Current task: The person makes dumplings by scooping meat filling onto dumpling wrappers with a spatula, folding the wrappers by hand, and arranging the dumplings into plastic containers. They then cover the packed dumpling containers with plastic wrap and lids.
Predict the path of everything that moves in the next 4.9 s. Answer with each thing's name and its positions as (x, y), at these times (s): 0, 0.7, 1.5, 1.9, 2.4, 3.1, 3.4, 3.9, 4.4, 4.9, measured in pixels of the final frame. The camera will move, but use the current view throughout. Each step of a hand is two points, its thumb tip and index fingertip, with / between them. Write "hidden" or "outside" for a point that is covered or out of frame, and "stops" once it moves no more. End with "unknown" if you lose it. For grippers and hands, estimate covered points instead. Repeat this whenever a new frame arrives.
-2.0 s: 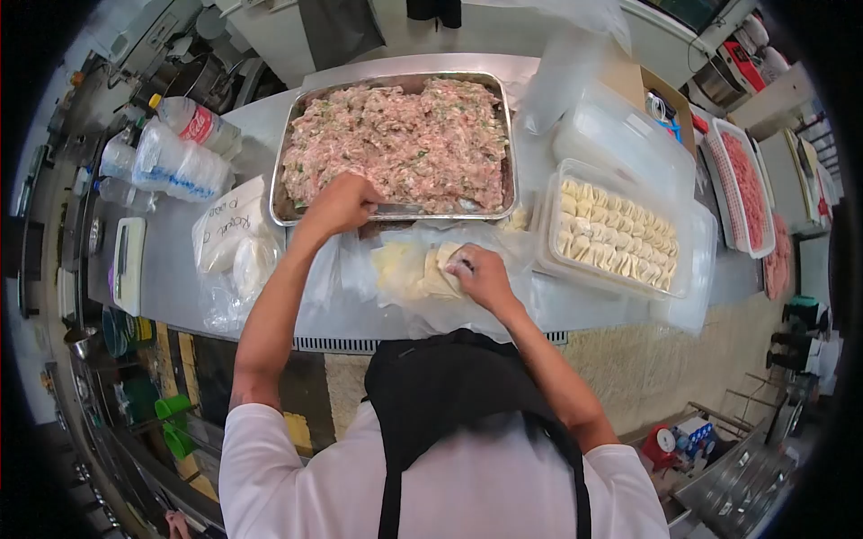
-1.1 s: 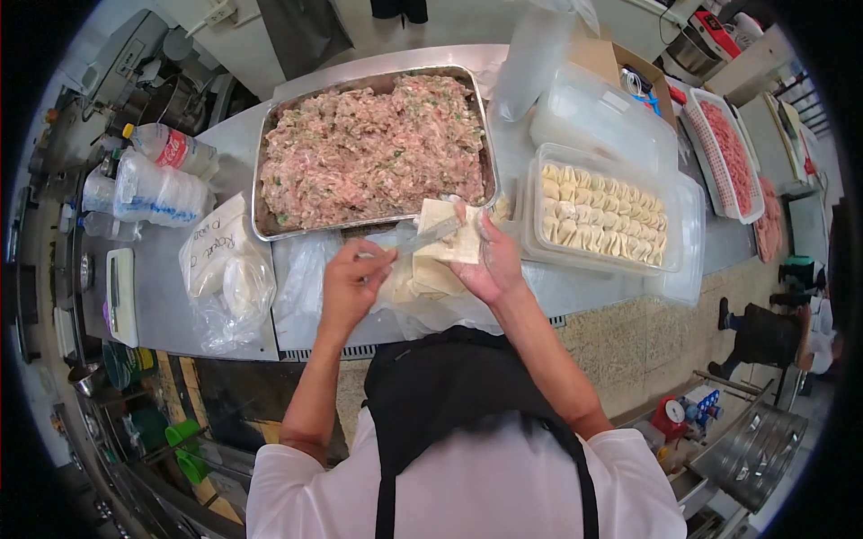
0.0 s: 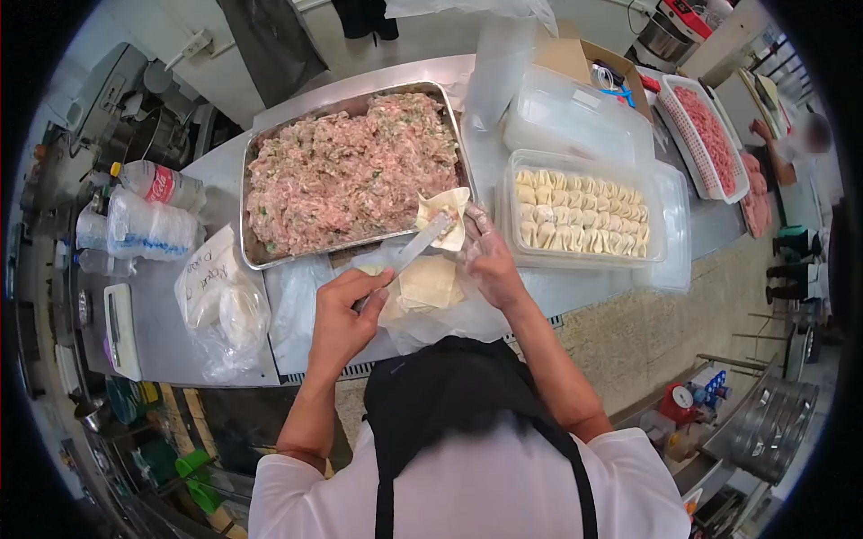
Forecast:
flat metal spatula: (418, 244) (398, 241) (400, 245) (400, 246) (401, 247) (404, 244) (399, 247) (395, 249) (400, 250) (374, 251)
square dumpling wrapper: (444, 217) (574, 239) (656, 232) (649, 236) (645, 239) (638, 240) hidden hidden hidden hidden
left hand: (383, 295)/(390, 275) (362, 294)/(368, 264) (364, 291)/(372, 260) (363, 295)/(371, 264) (364, 295)/(371, 266) (365, 294)/(373, 264) (362, 296)/(370, 266) (359, 298)/(366, 267) (362, 299)/(367, 270) (345, 294)/(353, 263)
right hand: (473, 237)/(459, 208) (591, 209)/(572, 216) (657, 239)/(658, 226) (657, 243)/(657, 233) (658, 241)/(658, 235) (650, 257)/(626, 235) (645, 258)/(617, 236) (615, 254)/(586, 231) (575, 256)/(543, 236) (563, 244)/(559, 208)

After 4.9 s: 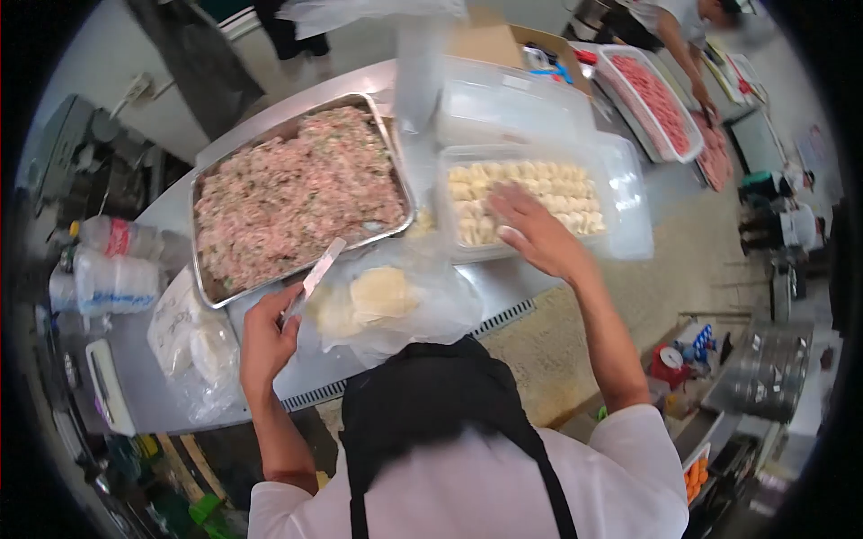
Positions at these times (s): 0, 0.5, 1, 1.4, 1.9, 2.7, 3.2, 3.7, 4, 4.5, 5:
flat metal spatula: (316, 275) (289, 256) (281, 287) stops
clear plastic wrap sheet: hidden outside outside outside outside (501, 204) (452, 313) (475, 329) (509, 257) (524, 194) (534, 210)
left hand: (295, 322)/(297, 290) (285, 269)/(286, 259) outside outside outside (454, 226)/(450, 228) (379, 309)/(370, 307) (374, 315)/(363, 305) (366, 230)/(356, 221) (418, 195)/(405, 188) (457, 184)/(448, 175)
right hand: (503, 236)/(494, 200) (536, 228)/(539, 198) (497, 37)/(507, 23) outside unknown

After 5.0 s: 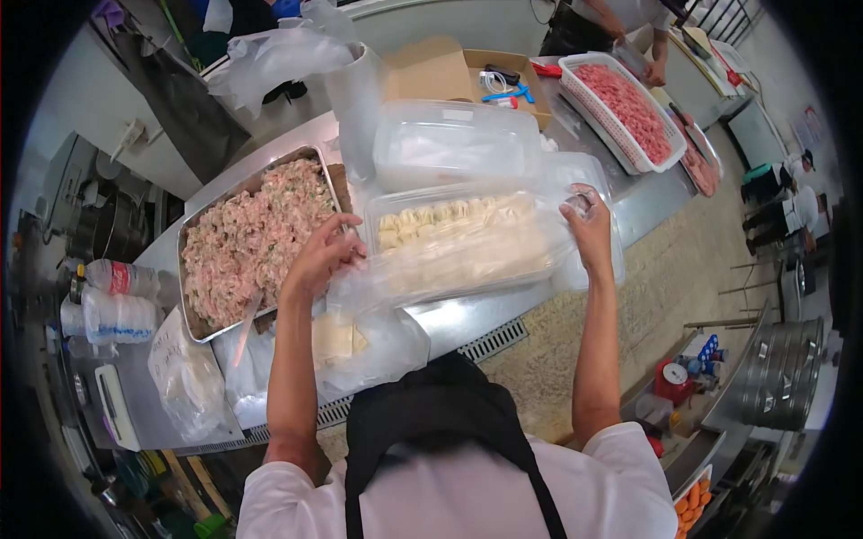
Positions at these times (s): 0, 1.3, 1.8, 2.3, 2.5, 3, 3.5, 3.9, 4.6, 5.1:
square dumpling wrapper: hidden hidden hidden hidden hidden hidden (315, 334) (314, 327) (526, 217) (527, 219)
left hand: (364, 240)/(360, 230) (378, 212)/(368, 213) (443, 258)/(431, 214) (459, 269)/(437, 219) (448, 265)/(425, 222) (419, 247)/(409, 211) (252, 339)/(251, 329) (236, 350)/(235, 338) (221, 330)/(218, 318) (246, 339)/(234, 340)
right hand: (562, 209)/(568, 190) (476, 253)/(460, 228) (465, 270)/(443, 234) (480, 279)/(453, 247) (501, 262)/(480, 225) (497, 264)/(475, 221) (332, 356)/(327, 348) (324, 342)/(328, 338) (532, 235)/(533, 219) (318, 362)/(316, 352)

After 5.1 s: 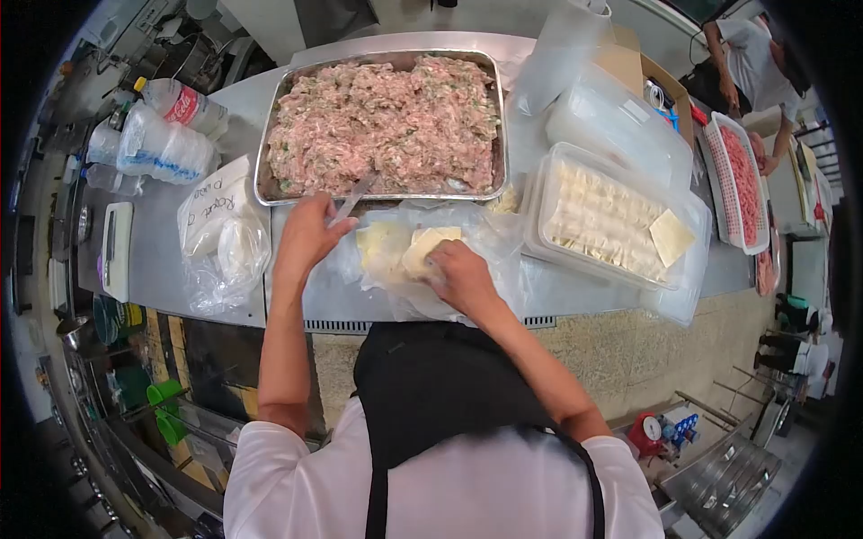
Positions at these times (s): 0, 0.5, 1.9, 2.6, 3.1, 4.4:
flat metal spatula: (349, 202) hidden (303, 147) (287, 142) hidden (355, 196)
square dumpling wrapper: (434, 248) (431, 245) (440, 242) (443, 246) (439, 246) (474, 261)
left hand: (346, 220)/(329, 216) (308, 192)/(316, 186) (280, 175)/(278, 168) (272, 159)/(272, 155) (325, 187)/(328, 187) (311, 208)/(330, 195)
right hand: (427, 278)/(432, 266) (420, 266)/(423, 264) (436, 255)/(438, 249) (451, 254)/(450, 249) (458, 242)/(458, 243) (500, 258)/(464, 234)

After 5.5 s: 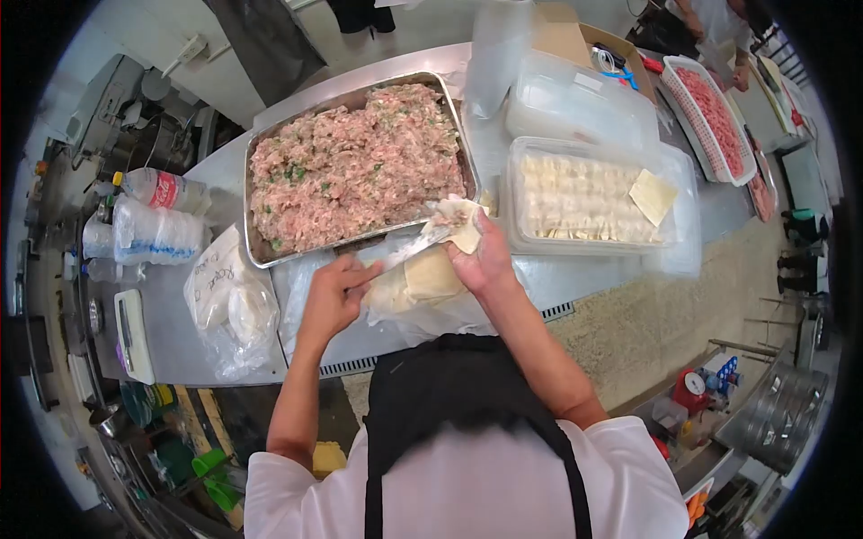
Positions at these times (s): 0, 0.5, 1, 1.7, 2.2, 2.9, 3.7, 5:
flat metal spatula: (407, 251) (336, 228) (370, 223) (425, 242) (416, 232) (346, 231) (355, 237) (308, 242)
square dumpling wrapper: (460, 225) (470, 230) (471, 234) (471, 220) (456, 207) (591, 188) (545, 155) (530, 162)
left hand: (364, 286)/(381, 264) (291, 262)/(309, 239) (328, 234)/(349, 223) (373, 281)/(394, 262) (367, 283)/(382, 258) (308, 296)/(312, 267) (321, 302)/(326, 270) (287, 280)/(292, 253)
right hand: (481, 205)/(456, 197) (489, 209)/(465, 203) (489, 215)/(467, 209) (486, 200)/(463, 188) (467, 242)/(457, 199) (609, 161)/(584, 172) (534, 157)/(548, 139) (424, 291)/(425, 287)

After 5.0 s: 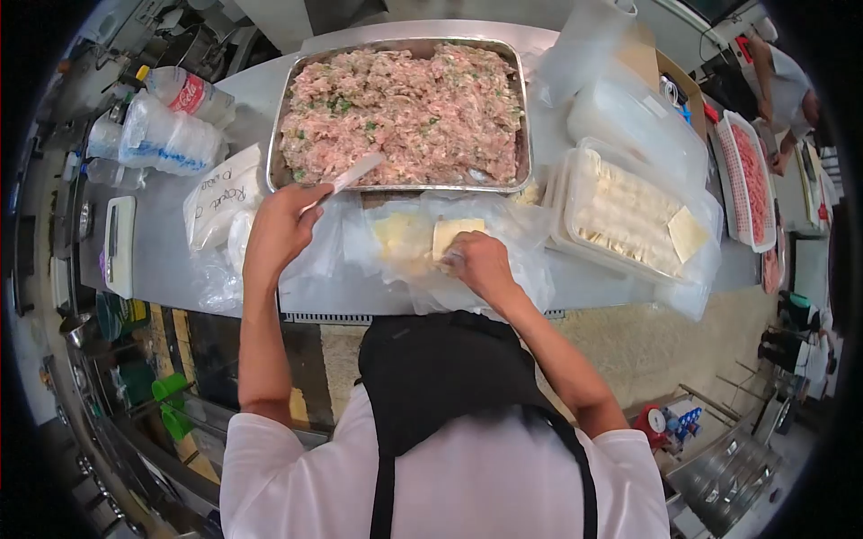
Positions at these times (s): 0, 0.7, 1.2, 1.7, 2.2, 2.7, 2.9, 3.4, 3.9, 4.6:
flat metal spatula: (347, 178) (383, 181) (391, 178) (446, 185) (458, 207) (471, 207) (449, 208) (406, 162) (388, 173) (347, 180)
square dumpling wrapper: (457, 237) (490, 227) (489, 211) (488, 194) (510, 188) (510, 184) (510, 210) (641, 179) (611, 169) (609, 169)
left hand: (312, 214)/(325, 186) (350, 186)/(356, 185) (354, 174)/(370, 164) (410, 205)/(431, 189) (405, 234)/(429, 215) (414, 235)/(440, 210) (385, 249)/(419, 225) (351, 218)/(369, 185) (340, 231)/(352, 195) (303, 213)/(320, 189)
right hand: (452, 260)/(453, 257) (529, 210)/(502, 195) (517, 202)/(496, 191) (519, 187)/(493, 171) (534, 180)/(511, 162) (492, 220)/(496, 182) (491, 207)/(501, 194) (640, 172)/(641, 183) (603, 174)/(621, 172) (457, 261)/(457, 252)

